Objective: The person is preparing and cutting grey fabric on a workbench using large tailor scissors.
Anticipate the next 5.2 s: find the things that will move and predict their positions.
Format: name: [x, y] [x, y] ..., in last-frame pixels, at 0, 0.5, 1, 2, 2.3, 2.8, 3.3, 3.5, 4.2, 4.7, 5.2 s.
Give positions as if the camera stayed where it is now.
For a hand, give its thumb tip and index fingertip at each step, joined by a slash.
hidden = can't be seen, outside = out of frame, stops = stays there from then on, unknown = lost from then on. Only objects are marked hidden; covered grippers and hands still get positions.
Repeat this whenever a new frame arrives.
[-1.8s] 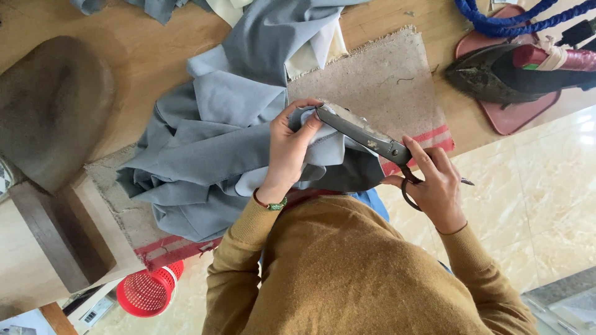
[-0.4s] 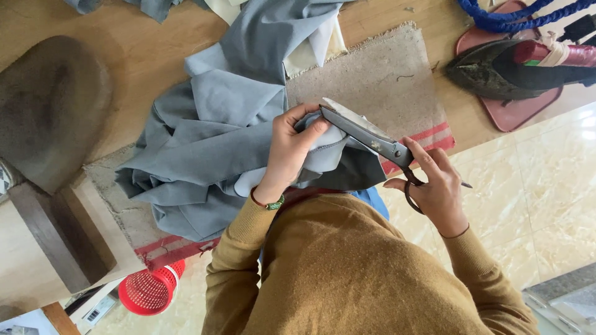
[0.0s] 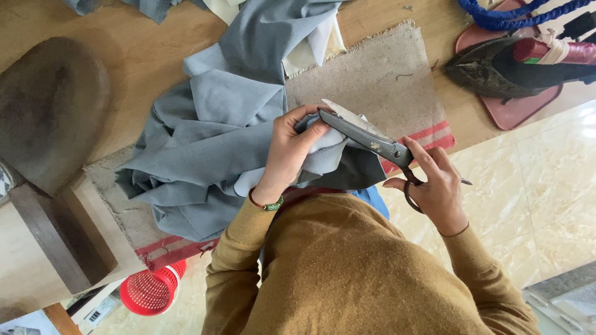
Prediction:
large tailor scissors: [391, 150] [400, 144] [384, 164] [382, 93] [399, 93] [396, 94] [402, 142] [408, 151] [411, 151] stops
left hand: [332, 124]/[333, 114] [343, 131]/[336, 117] [339, 134]/[310, 114] [346, 138]/[342, 130] [327, 145]/[326, 145] [344, 143]/[344, 127] [338, 132]/[341, 125] [330, 134]/[338, 115] [332, 133]/[338, 119] [332, 135]/[337, 119] [337, 136]/[340, 129]
right hand: [383, 181]/[408, 138] [401, 192]/[399, 146] [402, 201]/[376, 161] [349, 151]/[362, 128] [356, 140]/[373, 120] [350, 134]/[366, 121] [395, 173]/[419, 133] [406, 183]/[428, 141] [412, 185]/[432, 142] stops

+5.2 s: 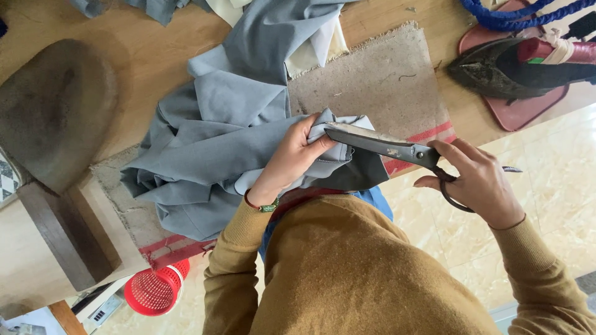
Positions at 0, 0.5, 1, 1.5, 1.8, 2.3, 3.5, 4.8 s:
large tailor scissors: [414, 154] [415, 154] [415, 154] [413, 156] [415, 152] [399, 154] [396, 155] [417, 38]
left hand: [338, 135]/[341, 129] [341, 136]/[343, 132] [342, 142]/[349, 129] [349, 142]/[350, 138] [348, 138]/[351, 134] [341, 137]/[340, 122] [351, 134]/[348, 126] [329, 127]/[329, 130]
right hand: [417, 186]/[433, 145] [416, 186]/[433, 148] [418, 186]/[435, 141] [417, 186]/[433, 152] [420, 197]/[419, 150] [407, 203]/[408, 156] [396, 189]/[402, 164] [399, 65]/[421, 57]

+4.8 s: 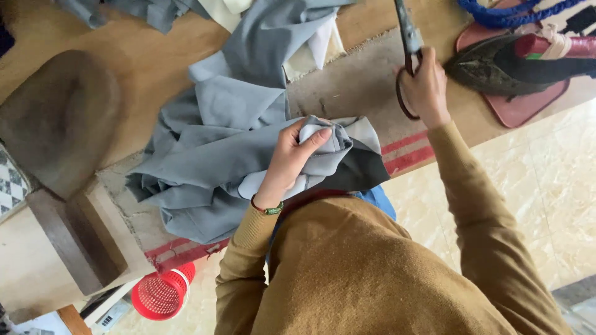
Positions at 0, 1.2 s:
large tailor scissors: [411, 42] outside
grey fabric garment: [241, 139] [42, 252]
left hand: [328, 130]/[328, 133] outside
right hand: [398, 68]/[419, 59] [139, 189]/[115, 163]

